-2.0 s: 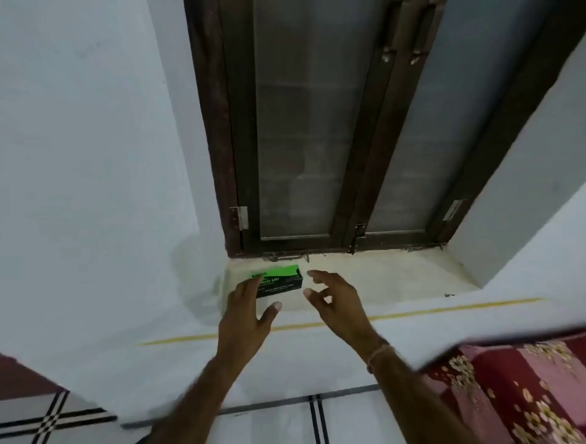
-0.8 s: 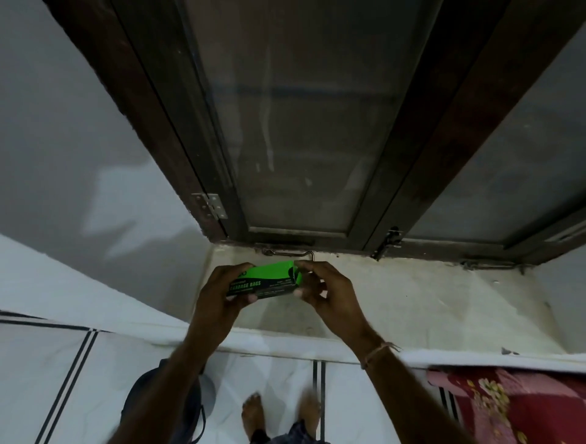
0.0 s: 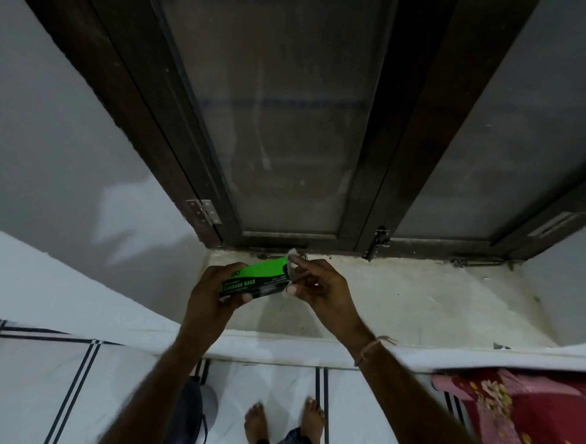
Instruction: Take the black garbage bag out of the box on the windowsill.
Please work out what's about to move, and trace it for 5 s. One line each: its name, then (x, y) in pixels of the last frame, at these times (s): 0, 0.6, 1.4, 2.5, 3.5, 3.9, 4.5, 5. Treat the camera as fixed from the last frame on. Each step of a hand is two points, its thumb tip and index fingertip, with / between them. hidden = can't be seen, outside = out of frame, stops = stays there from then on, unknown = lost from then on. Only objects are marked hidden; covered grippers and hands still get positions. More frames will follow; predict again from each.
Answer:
green and black garbage bag box: (255, 279) (259, 265) (252, 277) stops
roll of black garbage bags: hidden (307, 278) (294, 288) (276, 322) (254, 310) (237, 297) stops
black garbage bag: hidden hidden hidden (306, 323) (285, 298) (274, 294) (278, 300) (275, 295)
left hand: (247, 297)/(240, 268) (250, 278)/(255, 246) (286, 278)/(287, 266) (280, 284)/(292, 281) (253, 279)/(270, 279) (242, 275)/(260, 271) (243, 267)/(265, 269) (244, 263)/(264, 266)
right hand: (289, 290)/(293, 256) (297, 277)/(296, 261) (306, 277)/(306, 288) (284, 281)/(286, 286) (290, 266)/(276, 273) (287, 270)/(282, 273) (285, 269)/(280, 274) (274, 263)/(271, 267)

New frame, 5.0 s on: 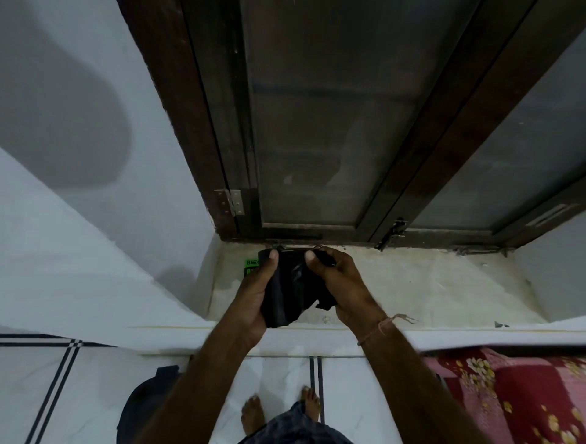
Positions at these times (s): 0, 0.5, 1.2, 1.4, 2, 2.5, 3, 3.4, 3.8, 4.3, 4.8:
roll of black garbage bags: (273, 289) (289, 289) (298, 295) (302, 296) (305, 293) (301, 289) (304, 290) (291, 304) (299, 295) (295, 292) (289, 279)
black garbage bag: (308, 284) (321, 291) (329, 295) (330, 295) (331, 294) (334, 299) (333, 299) (330, 308) (330, 299) stops
left hand: (278, 253)/(292, 257) (284, 253)/(300, 258) (293, 261)/(309, 266) (295, 262)/(315, 266) (288, 264)/(304, 259) (287, 257)/(310, 263) (288, 259)/(308, 261) (292, 265)/(306, 270) (285, 260)/(304, 269) (279, 260)/(300, 265) (271, 247)/(285, 252)
right hand: (306, 253)/(301, 257) (308, 252)/(298, 261) (310, 265)/(308, 263) (313, 264)/(311, 263) (325, 262)/(322, 267) (310, 273)/(318, 286) (327, 258)/(317, 270) (315, 268)/(318, 282) (320, 261)/(323, 271) (325, 256)/(316, 270) (312, 279)/(317, 284)

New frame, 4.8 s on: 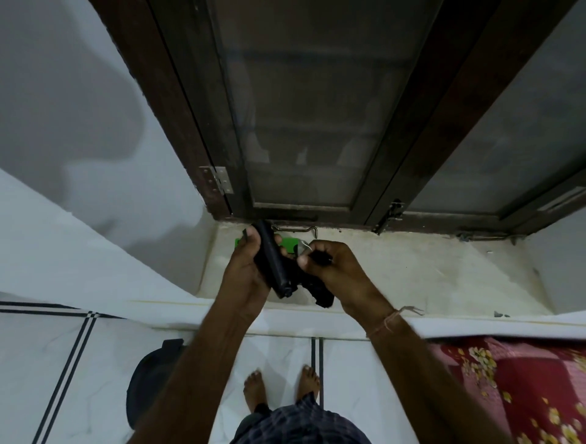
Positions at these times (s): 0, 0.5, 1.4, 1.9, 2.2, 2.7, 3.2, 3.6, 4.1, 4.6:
green and black garbage bag box: (286, 245) (286, 245) (286, 245) (273, 247) (269, 247) (275, 255) (288, 257) (287, 263) (277, 259) (277, 259)
roll of black garbage bags: (273, 259) (263, 252) (329, 254) (332, 260) (328, 263) (330, 262) (321, 254) hidden hidden hidden
black garbage bag: (316, 283) (332, 287) (361, 296) (365, 297) (369, 296) (366, 296) (345, 294) (335, 291) (326, 287) (336, 289)
left hand: (254, 226)/(271, 231) (237, 227)/(261, 231) (284, 250)/(262, 231) (262, 265)/(257, 239) (259, 264)/(255, 237) (266, 270)/(263, 242) (285, 276)/(272, 247) (282, 280)/(271, 250) (273, 278)/(261, 251) (270, 279)/(263, 249)
right hand: (296, 260)/(302, 265) (329, 249)/(325, 264) (350, 255)/(342, 248) (348, 258)/(342, 250) (344, 260)/(336, 251) (350, 256)/(340, 252) (335, 257)/(328, 250) (323, 267)/(327, 249) (320, 259)/(328, 242) (318, 259)/(315, 239)

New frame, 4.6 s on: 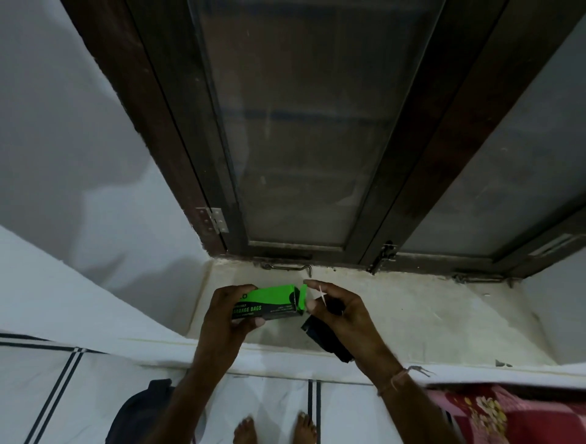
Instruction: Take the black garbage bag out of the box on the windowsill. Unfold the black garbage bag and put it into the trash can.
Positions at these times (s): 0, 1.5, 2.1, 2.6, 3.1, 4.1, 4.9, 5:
black garbage bag: (327, 334) (303, 335) outside outside outside outside outside outside
left hand: (261, 322)/(255, 290) (263, 315)/(255, 278) (195, 433)/outside outside outside outside outside outside
right hand: (309, 302)/(307, 281) (291, 304)/(297, 294) (196, 403)/(204, 417) outside outside outside outside outside

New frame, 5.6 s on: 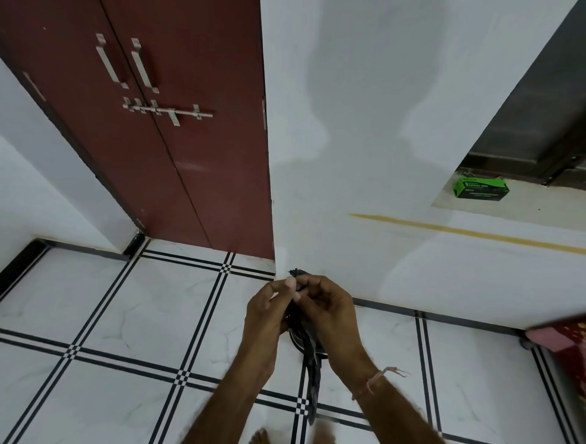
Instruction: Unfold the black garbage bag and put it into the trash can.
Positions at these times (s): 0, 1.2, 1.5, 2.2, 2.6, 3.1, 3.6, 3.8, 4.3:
black garbage bag: (306, 337) (308, 325) (301, 319) (330, 326) (325, 326) (325, 326) (306, 322) (312, 315) (308, 320)
left hand: (293, 277)/(300, 280) (296, 288)/(302, 291) (254, 288)/(265, 291) (327, 302)/(333, 308) (335, 306)/(326, 309) (322, 298)/(327, 303) (273, 295)/(291, 299) (291, 293)/(301, 304) (259, 284)/(279, 298)
right hand: (298, 294)/(296, 281) (313, 284)/(304, 291) (356, 279)/(349, 287) (335, 249)/(335, 262) (324, 284)/(327, 308) (331, 287)/(319, 302) (341, 297)/(335, 308) (356, 280)/(348, 296) (343, 311)/(351, 322)

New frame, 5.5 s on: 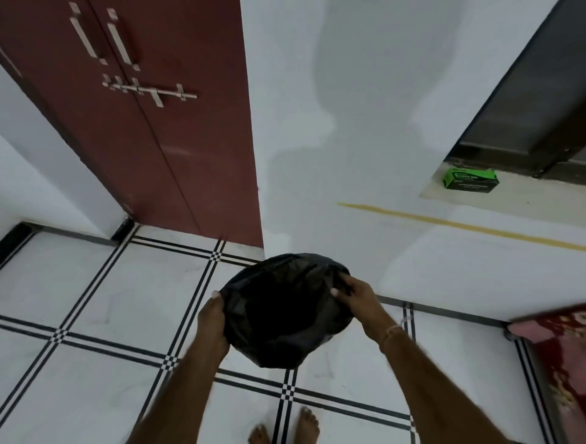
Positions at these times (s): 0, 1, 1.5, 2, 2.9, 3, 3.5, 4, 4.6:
black garbage bag: (284, 308) (298, 343) (319, 307) (307, 312) (306, 313) (305, 313) (302, 310) (300, 310) (307, 307)
left hand: (218, 291)/(236, 294) (251, 319)/(260, 326) (299, 293)/(300, 301) (289, 300)/(292, 303) (293, 297)/(299, 298) (292, 296)/(297, 298) (286, 295)/(293, 297) (278, 294)/(287, 294) (285, 286)/(284, 291)
right hand: (331, 293)/(330, 275) (349, 323)/(348, 321) (344, 301)/(341, 298) (324, 308)/(323, 312) (309, 305)/(312, 292) (308, 302)/(310, 294) (312, 299)/(312, 289) (318, 297)/(321, 296) (331, 284)/(333, 294)

